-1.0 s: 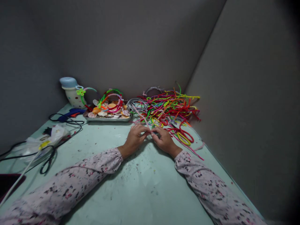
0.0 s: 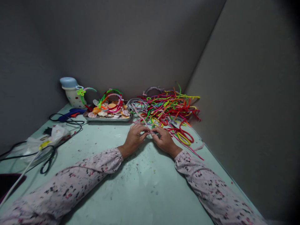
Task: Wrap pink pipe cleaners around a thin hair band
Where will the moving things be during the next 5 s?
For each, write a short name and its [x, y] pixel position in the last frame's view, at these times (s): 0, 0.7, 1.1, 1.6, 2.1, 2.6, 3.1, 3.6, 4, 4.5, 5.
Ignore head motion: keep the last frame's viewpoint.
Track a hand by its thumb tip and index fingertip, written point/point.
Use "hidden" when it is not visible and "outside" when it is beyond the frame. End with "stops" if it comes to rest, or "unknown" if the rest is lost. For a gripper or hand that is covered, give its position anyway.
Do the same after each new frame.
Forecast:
pink pipe cleaner: [143, 121] [140, 121] [137, 122] [136, 122] [136, 122] [136, 123] [135, 123] [134, 122] [134, 122] [133, 120] [141, 117]
left hand: [150, 133]/[150, 132] [150, 133]/[149, 132] [149, 132]/[149, 133] [150, 133]/[148, 133] [150, 134]/[148, 135] [149, 134]/[149, 135] [149, 134]/[148, 135] [148, 133]/[149, 134] [148, 133]/[148, 135] [148, 132]/[148, 130] [145, 129]/[146, 125]
right hand: [152, 135]/[150, 133] [152, 134]/[151, 133] [152, 134]/[150, 133] [152, 134]/[150, 133] [152, 136]/[150, 135] [152, 136]/[150, 136] [151, 136]/[150, 136] [151, 135]/[150, 135] [151, 136]/[150, 135] [151, 134]/[149, 135] [156, 130]/[154, 130]

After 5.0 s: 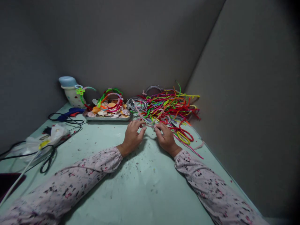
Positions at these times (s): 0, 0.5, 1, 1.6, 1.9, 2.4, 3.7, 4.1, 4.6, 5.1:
pink pipe cleaner: [141, 116] [133, 115] [137, 129] [128, 131] [128, 131] [129, 129] [129, 132] [135, 142] [131, 147] [132, 147]
left hand: [145, 128]/[146, 124] [145, 129]/[146, 125] [149, 135]/[152, 130] [148, 131]/[150, 131] [147, 131]/[148, 132] [146, 132]/[147, 134] [148, 133]/[152, 132] [147, 130]/[150, 126] [148, 131]/[150, 128] [148, 131]/[149, 129]
right hand: [156, 129]/[154, 129] [157, 128]/[154, 127] [158, 127]/[155, 127] [151, 132]/[149, 132] [150, 133]/[149, 133] [150, 134]/[149, 135] [160, 127]/[156, 126] [153, 131]/[151, 130] stops

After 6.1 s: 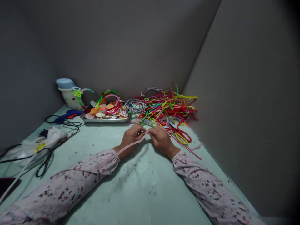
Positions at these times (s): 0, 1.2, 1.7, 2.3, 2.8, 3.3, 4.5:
pink pipe cleaner: [130, 145] [131, 123] [132, 120] [133, 116] [136, 116] [134, 116] [138, 119]

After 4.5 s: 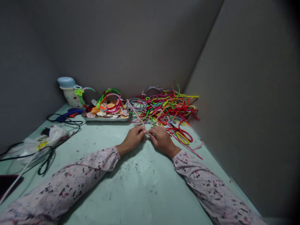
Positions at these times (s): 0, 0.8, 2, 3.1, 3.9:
pink pipe cleaner: [139, 117] [140, 119] [143, 113] [142, 120] [141, 121]

